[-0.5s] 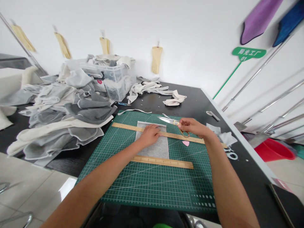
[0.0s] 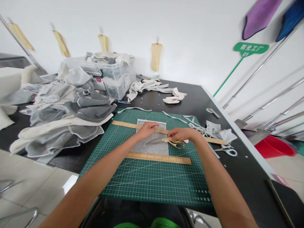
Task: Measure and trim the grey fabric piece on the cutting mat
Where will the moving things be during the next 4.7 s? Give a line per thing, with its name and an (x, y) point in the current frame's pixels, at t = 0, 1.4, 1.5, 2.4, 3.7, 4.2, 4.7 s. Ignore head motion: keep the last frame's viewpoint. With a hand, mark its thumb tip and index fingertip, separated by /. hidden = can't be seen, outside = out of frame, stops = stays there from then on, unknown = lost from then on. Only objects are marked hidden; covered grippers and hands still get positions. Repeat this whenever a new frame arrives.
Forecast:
gold-handled scissors: (167, 141) (170, 135) (181, 126) hidden (190, 125) stops
short wooden ruler: (159, 158) (159, 158) (159, 158) (159, 158) (153, 154) (152, 154) (150, 154)
left hand: (157, 126)/(160, 126) (160, 131)/(162, 131) (160, 133)/(162, 131) (159, 131)/(160, 132) (159, 144)/(162, 130) (157, 144)/(162, 130) (155, 141)/(162, 131)
right hand: (170, 142)/(172, 142) (177, 139)/(176, 139) (188, 129)/(187, 129) (177, 125)/(177, 126) (162, 154)/(160, 150) unknown

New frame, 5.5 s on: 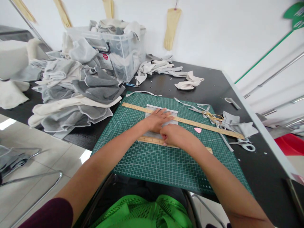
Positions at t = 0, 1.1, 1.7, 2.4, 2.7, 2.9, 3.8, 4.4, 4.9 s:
right hand: (166, 144)/(166, 140) (164, 140)/(165, 141) (162, 141)/(163, 140) (162, 141)/(163, 140) (160, 142)/(162, 142) (161, 143)/(161, 141) (164, 137)/(161, 140) (163, 140)/(162, 142) (164, 142)/(163, 141)

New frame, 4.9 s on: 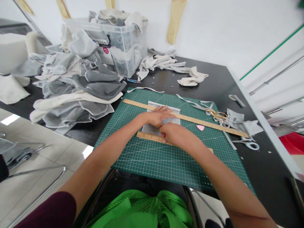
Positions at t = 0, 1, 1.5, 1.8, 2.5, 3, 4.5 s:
short wooden ruler: (173, 143) (173, 143) (173, 143) (173, 144) (177, 142) stops
left hand: (164, 129)/(175, 116) (162, 131)/(175, 118) (161, 132)/(173, 118) (165, 129)/(174, 117) (166, 124)/(171, 125) (166, 126)/(174, 126) (165, 126)/(175, 126)

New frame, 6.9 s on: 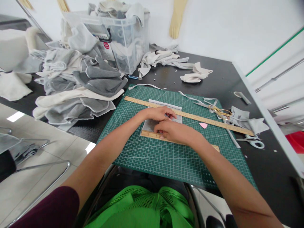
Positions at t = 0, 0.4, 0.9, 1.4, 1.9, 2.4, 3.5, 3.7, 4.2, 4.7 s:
left hand: (169, 121)/(177, 121) (170, 121)/(176, 121) (170, 122)/(176, 121) (172, 121)/(176, 123) (172, 121)/(176, 121) (171, 122)/(176, 122) (163, 129)/(176, 121) (160, 130)/(176, 119) (159, 138)/(175, 120) (164, 126)/(174, 117)
right hand: (163, 136)/(159, 138) (164, 136)/(161, 137) (165, 135)/(160, 137) (165, 134)/(164, 137) (164, 134)/(164, 139) (164, 137)/(161, 141) (163, 136)/(160, 139) (162, 137)/(160, 141) (170, 132)/(171, 132) (168, 135)/(169, 133)

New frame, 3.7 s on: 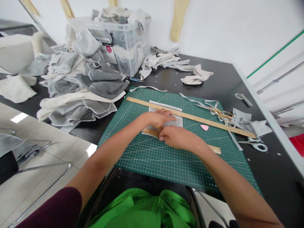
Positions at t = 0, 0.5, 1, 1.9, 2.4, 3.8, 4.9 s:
left hand: (161, 132)/(177, 121) (160, 140)/(176, 122) (165, 128)/(175, 119) (165, 128)/(174, 121) (164, 128)/(174, 121) (164, 129)/(175, 121) (160, 137)/(175, 120)
right hand: (163, 139)/(161, 143) (171, 134)/(172, 134) (169, 138)/(170, 135) (170, 140)/(170, 137) (169, 139)/(169, 138) (169, 139)/(167, 138) (169, 142)/(166, 140)

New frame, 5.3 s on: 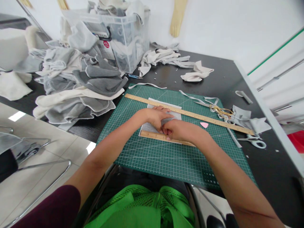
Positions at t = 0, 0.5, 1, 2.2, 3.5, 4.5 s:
short wooden ruler: (178, 141) (177, 141) (177, 142) (173, 135) (173, 127) (171, 131)
left hand: (160, 134)/(174, 118) (161, 132)/(174, 118) (160, 134)/(174, 117) (159, 130)/(175, 117) (172, 110)/(165, 117) (165, 118)/(172, 117)
right hand: (169, 139)/(167, 137) (171, 136)/(168, 137) (169, 137)/(167, 138) (164, 136)/(165, 136) (163, 122)/(161, 122) (166, 129)/(165, 128)

